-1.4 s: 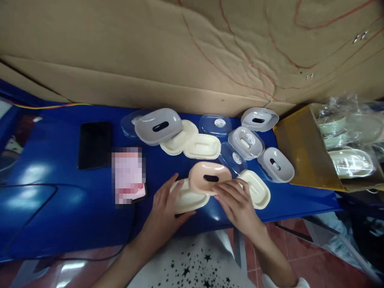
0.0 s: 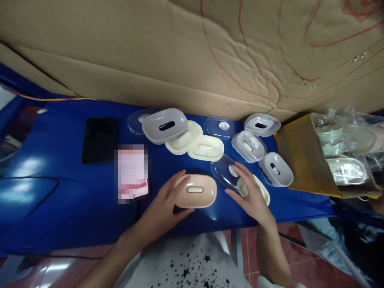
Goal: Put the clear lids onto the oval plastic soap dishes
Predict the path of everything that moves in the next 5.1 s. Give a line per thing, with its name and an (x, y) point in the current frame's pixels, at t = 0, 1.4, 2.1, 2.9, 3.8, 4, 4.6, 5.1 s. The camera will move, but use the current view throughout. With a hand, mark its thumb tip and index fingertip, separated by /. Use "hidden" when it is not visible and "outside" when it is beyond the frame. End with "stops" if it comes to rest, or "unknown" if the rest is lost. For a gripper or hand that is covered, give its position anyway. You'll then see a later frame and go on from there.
peach soap dish insert: (195, 190) (194, 191) (183, 178) (178, 174) stops
clear oval lid: (229, 174) (195, 191) (184, 177) (178, 173) stops
cream soap dish base: (260, 190) (260, 190) (231, 186) (236, 188) hidden hidden hidden hidden
grey soap dish insert: (276, 170) (276, 170) (276, 170) (276, 172) (222, 199) stops
clear oval lid: hidden hidden hidden hidden (273, 168) (270, 169) (225, 199) (225, 200)
left hand: (189, 204)/(189, 177) (187, 205)/(193, 174) (177, 189)/(182, 166) (206, 212)/(220, 204) (207, 213)/(215, 199) (209, 213)/(215, 198) (210, 211)/(213, 184) (208, 209)/(216, 186)
right hand: (227, 188)/(232, 166) (200, 208)/(190, 196) (226, 196)/(220, 183) (269, 183)/(266, 172) (258, 187)/(262, 173) (261, 178)/(274, 165) (224, 217)/(220, 202) (226, 217)/(222, 203)

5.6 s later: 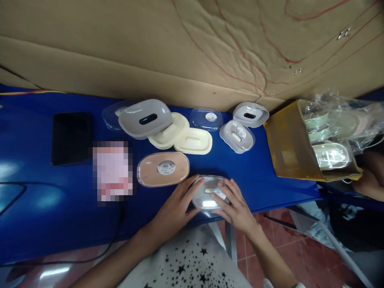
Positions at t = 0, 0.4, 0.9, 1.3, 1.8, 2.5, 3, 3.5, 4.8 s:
peach soap dish insert: (163, 169) (163, 169) (157, 167) (156, 162) stops
clear oval lid: (164, 168) (164, 168) (157, 165) (156, 161) stops
grey soap dish insert: (211, 193) (243, 172) (259, 167) stops
clear oval lid: (211, 193) (244, 171) (259, 166) stops
cream soap dish base: (193, 142) (193, 142) (205, 153) (199, 179) (196, 188) (196, 188) (193, 198) (195, 197) (196, 195)
grey soap dish insert: (238, 137) (238, 137) (238, 137) (238, 137) (238, 137) (238, 137) (233, 138) (232, 136) (215, 151)
clear oval lid: (239, 134) (239, 134) (239, 134) (239, 134) (233, 137) (213, 173) (209, 161) stops
left hand: (199, 202)/(204, 179) (175, 194)/(178, 180) (158, 179)/(161, 165) (188, 200)/(199, 191) (185, 200)/(195, 189) (186, 199)/(190, 178) (181, 208)/(189, 194) (185, 208)/(189, 184) (187, 206)/(188, 180)
right hand: (213, 209)/(209, 195) (242, 189)/(246, 172) (206, 174)/(202, 161) (227, 161)/(227, 143) (233, 145)/(237, 132) (216, 191)/(215, 175) (223, 154)/(228, 140) (235, 144)/(232, 140) (215, 164)/(214, 152)

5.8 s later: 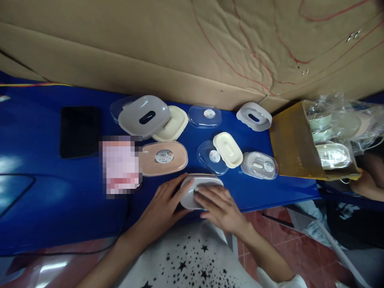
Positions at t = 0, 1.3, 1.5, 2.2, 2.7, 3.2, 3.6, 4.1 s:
grey soap dish insert: (201, 192) (202, 196) (203, 194) (199, 190) (199, 190) (201, 191) (204, 190) (219, 157)
clear oval lid: (212, 158) (212, 158) (212, 158) (213, 162) (200, 190) (202, 191) (204, 189) (219, 156)
left hand: (189, 204)/(193, 180) (191, 204)/(196, 181) (194, 209)/(196, 181) (186, 203)/(187, 176) (187, 203)/(190, 174) (188, 204)/(191, 174) (189, 205)/(188, 174) (184, 199)/(189, 179)
right hand: (200, 212)/(194, 195) (204, 211)/(197, 197) (213, 196)/(210, 174) (215, 176)/(217, 158) (209, 206)/(202, 193) (211, 208)/(207, 198) (215, 204)/(209, 196) (221, 172)/(223, 157)

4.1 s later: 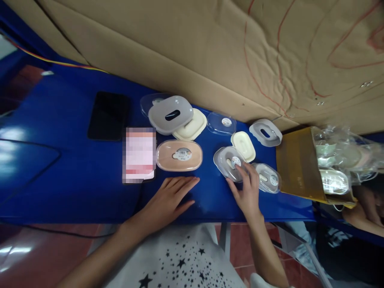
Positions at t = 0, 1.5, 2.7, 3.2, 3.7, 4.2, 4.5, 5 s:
peach soap dish insert: (179, 156) (178, 164) (180, 145) stops
clear oval lid: (179, 155) (179, 163) (180, 143) stops
grey soap dish insert: (231, 164) (246, 170) stops
clear oval lid: (232, 163) (246, 169) stops
cream soap dish base: (191, 125) (195, 127) (200, 178) (197, 180) hidden hidden hidden hidden
grey soap dish insert: (170, 114) (170, 114) (170, 114) (207, 123) (199, 181) (195, 180) stops
clear oval lid: (221, 124) (229, 147) (222, 144) (222, 144) (222, 144) (222, 144) (222, 144) (223, 150)
left hand: (193, 199)/(201, 180) (177, 177)/(182, 170) (186, 196)/(190, 188) (185, 193)/(187, 190) (185, 198)/(188, 172) (182, 194)/(192, 178) (184, 193)/(194, 178) (184, 194)/(187, 168)
right hand: (230, 178)/(236, 164) (202, 145)/(198, 135) (221, 152)/(211, 144) (209, 145)/(207, 140) (193, 200)/(186, 194) (201, 194)/(191, 188) (206, 187)/(199, 173) (219, 165)/(222, 139)

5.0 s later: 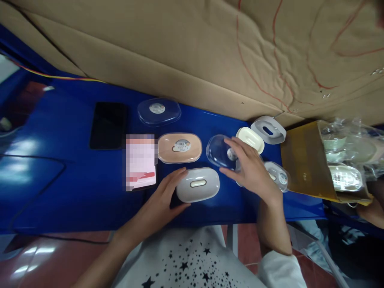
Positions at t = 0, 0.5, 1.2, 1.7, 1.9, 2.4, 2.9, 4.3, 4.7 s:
grey soap dish insert: (198, 185) (199, 186) (227, 177) stops
clear oval lid: (224, 152) (200, 185) (228, 177) stops
cream soap dish base: (251, 140) (251, 140) (251, 140) (241, 132) (233, 132) (220, 137) (220, 137) hidden hidden
grey soap dish insert: (268, 130) (268, 130) (268, 130) (268, 130) (268, 130) (268, 130) (263, 136) (219, 135) (220, 129)
clear oval lid: (159, 111) (159, 111) (159, 111) (161, 112) (160, 112) (167, 114) (185, 195) (189, 190) (190, 191)
left hand: (186, 198)/(188, 172) (189, 198)/(191, 169) (168, 185)/(178, 179) (159, 120)/(158, 95) (161, 123)/(160, 100) (168, 129)/(162, 96) (180, 209)/(187, 183) (185, 202)/(193, 183) (185, 203)/(191, 183)
right hand: (221, 167)/(222, 141) (204, 200)/(193, 179) (244, 163)/(246, 144) (237, 146)/(241, 132) (234, 144)/(233, 129) (240, 134)/(237, 125) (263, 138)/(262, 129) (218, 149)/(211, 133) (220, 141)/(214, 131)

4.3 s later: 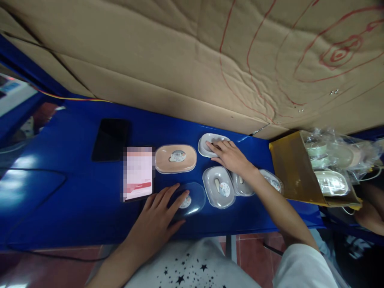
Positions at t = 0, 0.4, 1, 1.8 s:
grey soap dish insert: (213, 146) (214, 140) (185, 218) (184, 207)
clear oval lid: (185, 200) (186, 200) (172, 193) (184, 206)
left hand: (180, 212)/(189, 192) (181, 214)/(187, 192) (169, 214)/(166, 181) (182, 223)/(185, 198)
right hand: (213, 158)/(206, 144) (214, 151)/(208, 142) (185, 240)/(177, 234) (196, 220)/(198, 194)

